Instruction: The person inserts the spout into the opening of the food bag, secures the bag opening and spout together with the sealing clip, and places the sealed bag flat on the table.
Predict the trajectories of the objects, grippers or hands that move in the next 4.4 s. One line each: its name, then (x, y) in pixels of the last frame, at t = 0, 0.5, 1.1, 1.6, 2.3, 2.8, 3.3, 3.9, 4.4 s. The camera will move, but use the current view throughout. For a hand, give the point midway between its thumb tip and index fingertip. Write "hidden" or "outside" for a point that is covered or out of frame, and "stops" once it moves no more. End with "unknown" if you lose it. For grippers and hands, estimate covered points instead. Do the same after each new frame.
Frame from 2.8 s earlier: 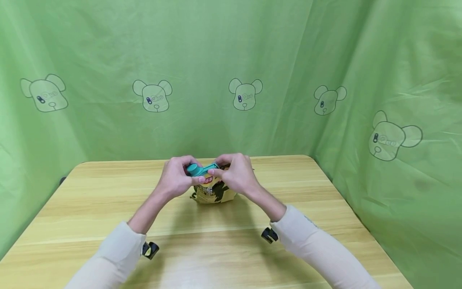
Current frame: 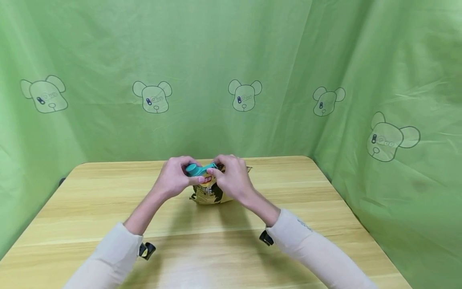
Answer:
yellow and black chip bag: (214, 188) (214, 187) (217, 182) (217, 181) (217, 180) (216, 178) (215, 186) (216, 200) hidden
teal sealing clip with spout: (197, 170) (197, 171) (196, 168) (196, 168) (196, 164) (195, 157) (194, 159) (196, 176) hidden
left hand: (215, 174) (213, 175) (209, 177) (207, 180) (207, 181) (205, 179) (204, 185) (205, 197) unknown
right hand: (220, 167) (222, 167) (249, 165) (252, 176) (249, 178) (249, 178) (248, 184) (247, 194) unknown

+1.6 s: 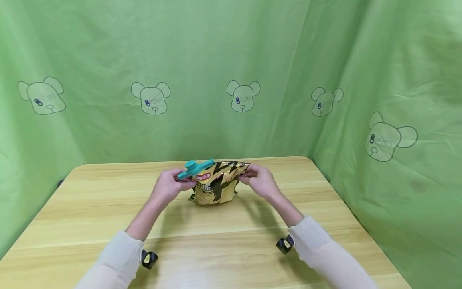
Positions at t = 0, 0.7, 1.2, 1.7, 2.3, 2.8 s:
yellow and black chip bag: (216, 182) (216, 180) (215, 179) (214, 187) (215, 201) hidden
teal sealing clip with spout: (195, 169) (195, 165) (194, 157) (192, 160) (194, 176) hidden
left hand: (206, 181) (206, 182) (204, 179) (203, 186) (204, 198) unknown
right hand: (251, 176) (248, 179) (248, 179) (247, 185) (246, 195) unknown

